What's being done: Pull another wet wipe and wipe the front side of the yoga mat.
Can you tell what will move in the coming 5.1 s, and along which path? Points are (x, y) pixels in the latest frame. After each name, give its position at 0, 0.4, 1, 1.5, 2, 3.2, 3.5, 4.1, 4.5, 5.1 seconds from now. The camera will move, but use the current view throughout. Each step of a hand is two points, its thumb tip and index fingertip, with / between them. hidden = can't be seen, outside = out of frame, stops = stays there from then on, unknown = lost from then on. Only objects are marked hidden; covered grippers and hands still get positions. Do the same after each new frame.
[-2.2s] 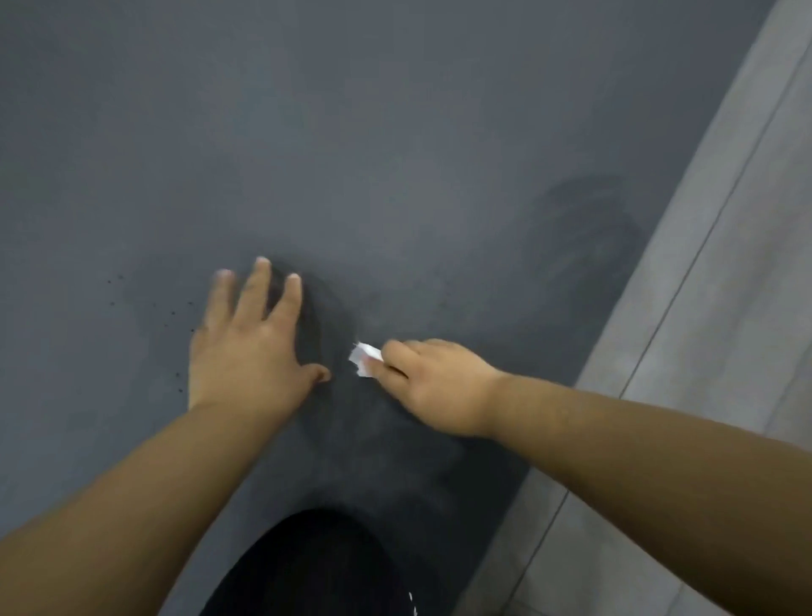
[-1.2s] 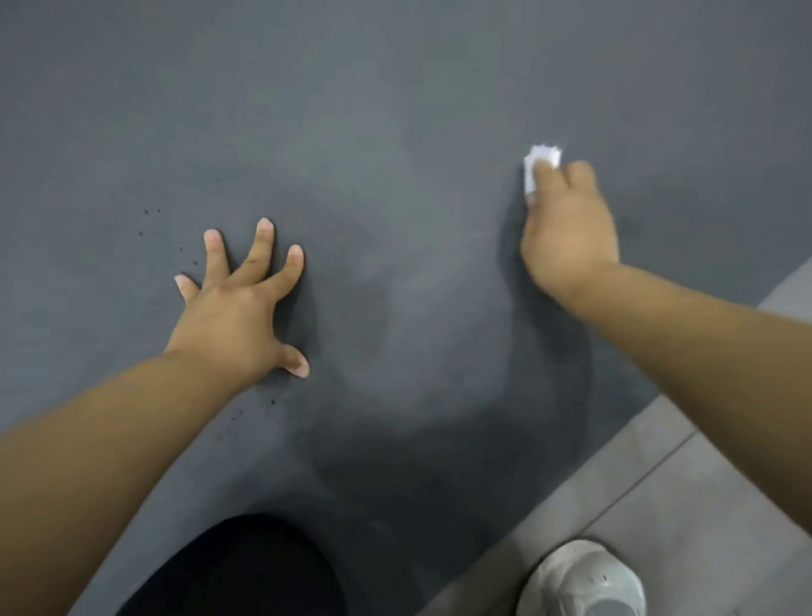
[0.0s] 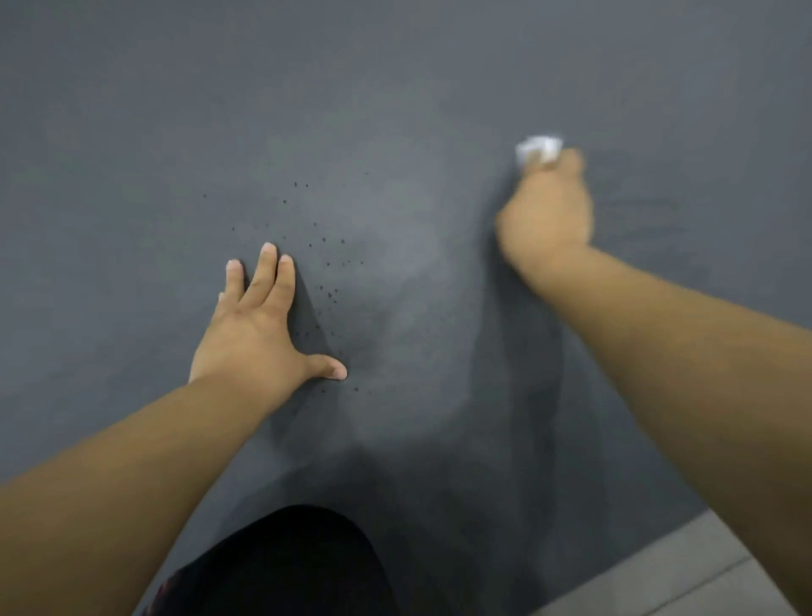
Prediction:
white wet wipe: (538, 151) (527, 142) (778, 283) (794, 368) (724, 377) outside (780, 222) (756, 196) outside (803, 103)
left hand: (351, 361)/(284, 244) (349, 362)/(284, 242) (465, 371)/(456, 280) (621, 424)/(619, 338) (644, 396)/(623, 328) (631, 291)/(650, 194) (641, 292)/(655, 197) (649, 286)/(661, 196) (637, 291)/(654, 195) (598, 270)/(561, 165)
right hand: (534, 187)/(539, 152) (534, 176)/(524, 131) (783, 311)/(777, 278) (798, 390)/(777, 365) (753, 390)/(729, 374) outside (785, 248)/(767, 219) (763, 220)/(746, 196) outside (806, 132)/(794, 96)

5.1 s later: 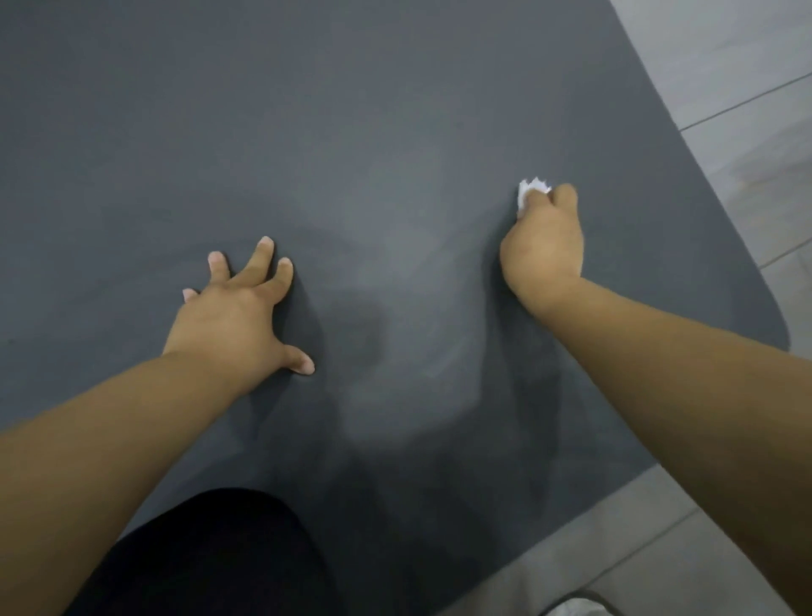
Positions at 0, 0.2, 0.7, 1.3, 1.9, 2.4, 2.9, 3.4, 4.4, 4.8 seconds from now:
white wet wipe: (532, 193) (329, 271) (335, 199) (475, 287) (573, 379) (635, 360) (589, 285) (607, 219) (540, 145) (629, 105)
left hand: (320, 363)/(289, 251) (318, 363)/(283, 249) (316, 360)/(284, 250) (463, 324)/(438, 239) (479, 357)/(467, 271) (566, 376)/(566, 304) (538, 301)/(525, 233) (522, 278)/(503, 195) (494, 260)/(467, 168) (495, 254)/(468, 162)
right hand: (533, 222)/(529, 185) (339, 297)/(313, 262) (344, 227)/(321, 190) (489, 316)/(468, 283) (598, 404)/(578, 376) (647, 385)/(629, 356) (598, 312)/(584, 276) (607, 247)/(601, 207) (555, 169)/(530, 140) (631, 130)/(629, 111)

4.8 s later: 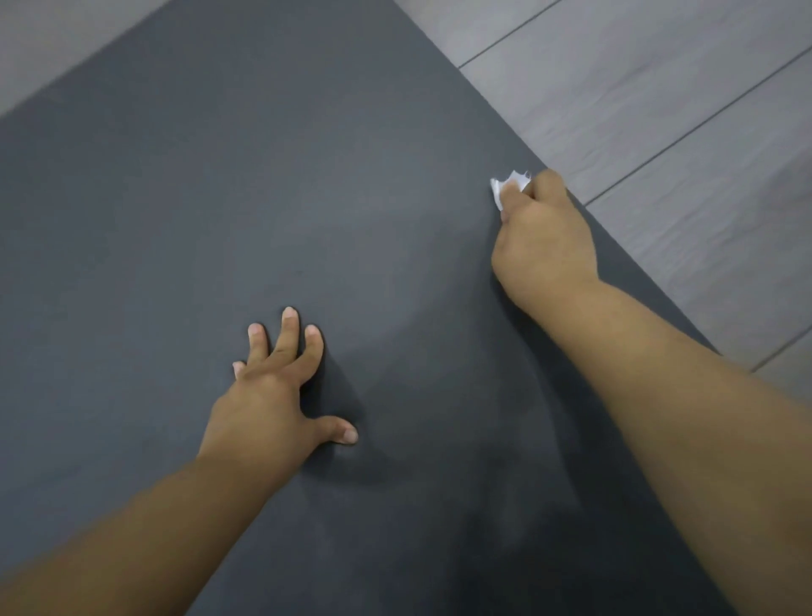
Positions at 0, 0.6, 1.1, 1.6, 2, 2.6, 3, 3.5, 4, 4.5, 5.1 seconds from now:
white wet wipe: (509, 189) (375, 347) outside hidden hidden hidden hidden hidden hidden hidden hidden
left hand: (362, 417)/(317, 310) (344, 433)/(312, 318) outside unknown
right hand: (519, 219)/(515, 193) (386, 382)/(362, 343) outside unknown

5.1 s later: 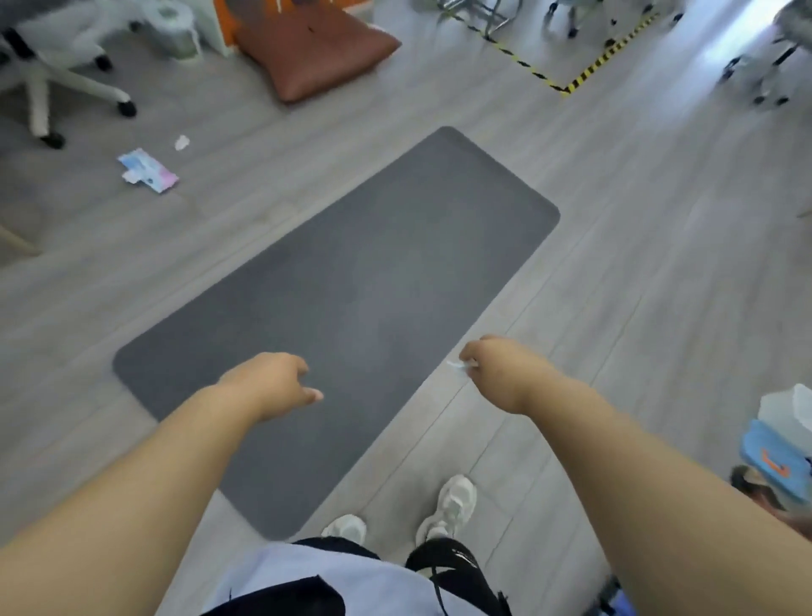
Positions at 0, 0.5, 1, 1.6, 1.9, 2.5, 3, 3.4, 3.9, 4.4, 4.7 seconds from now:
white wet wipe: (461, 365) (395, 324) (330, 384) (238, 410) (213, 411) (193, 460) (197, 466) (201, 453) (213, 462) (227, 470) (278, 528)
left hand: (322, 391)/(304, 364) (331, 422)/(303, 422) (304, 469)/(293, 475) (232, 466)/(209, 462) (225, 470)/(209, 470) (203, 487)/(190, 481) (200, 486)/(182, 477) (203, 497)/(189, 487) (233, 531)/(215, 524) (238, 536)/(219, 528) (239, 538)/(223, 530)
right hand: (479, 364)/(469, 364) (404, 312)/(402, 322) (326, 381)/(336, 381) (241, 409)/(234, 406) (218, 412)/(220, 416) (201, 455)/(197, 456) (203, 462)/(201, 463) (212, 452)/(202, 452) (228, 466)/(211, 462) (240, 470)/(232, 469) (280, 524)/(280, 523)

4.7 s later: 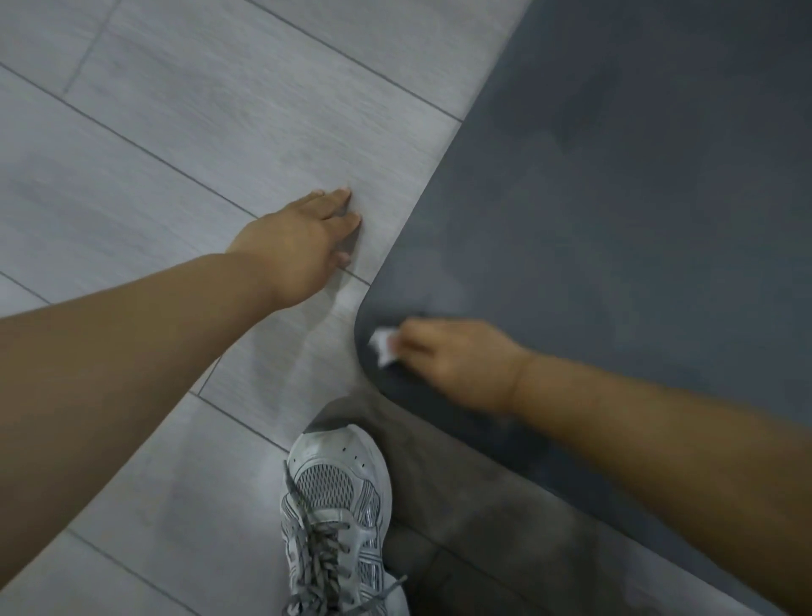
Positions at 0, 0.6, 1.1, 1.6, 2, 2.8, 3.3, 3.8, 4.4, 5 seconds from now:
white wet wipe: (384, 345) (520, 243) (555, 161) (636, 88) (608, 140) (800, 128) (765, 168) (726, 207) (608, 278) (552, 372)
left hand: (346, 248)/(358, 201) (415, 242)/(417, 217) (442, 188)/(445, 143) (467, 163)/(445, 146) (525, 163)/(518, 125) (516, 170)/(511, 134) (526, 254)/(516, 223) (496, 266)/(492, 225) (457, 297)/(477, 240) (451, 310)/(454, 272)
right hand: (397, 351)/(396, 344) (528, 250)/(526, 245) (564, 173)/(556, 164) (623, 108)/(625, 107) (618, 146)/(619, 150) (783, 160)/(792, 120) (759, 206)/(751, 178) (736, 243)/(736, 209) (617, 316)/(606, 281) (567, 391)/(555, 377)

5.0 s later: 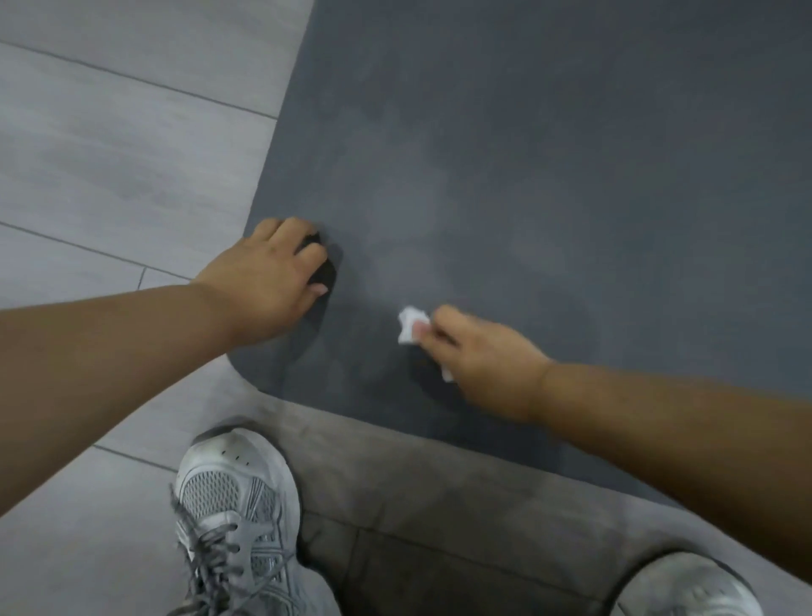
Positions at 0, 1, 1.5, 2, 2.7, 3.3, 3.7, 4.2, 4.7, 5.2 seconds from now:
white wet wipe: (414, 326) (589, 297) (733, 244) (734, 166) (619, 151) (797, 28) (755, 143) (720, 225) (670, 296) (607, 359)
left hand: (310, 294)/(307, 258) (443, 262)/(441, 205) (479, 228)/(464, 207) (499, 209)/(489, 183) (526, 142)/(526, 108) (540, 101)/(544, 58) (542, 106)/(540, 62) (582, 239)/(593, 187) (588, 256)/(590, 203) (590, 304)/(597, 251)
right hand: (428, 341)/(420, 331) (596, 335)/(578, 292) (723, 285)/(719, 250) (713, 203)/(732, 154) (637, 168)/(619, 151) (786, 53)/(798, 24) (764, 179)/(764, 143) (730, 243)/(716, 220) (693, 304)/(661, 307) (628, 374)/(621, 376)

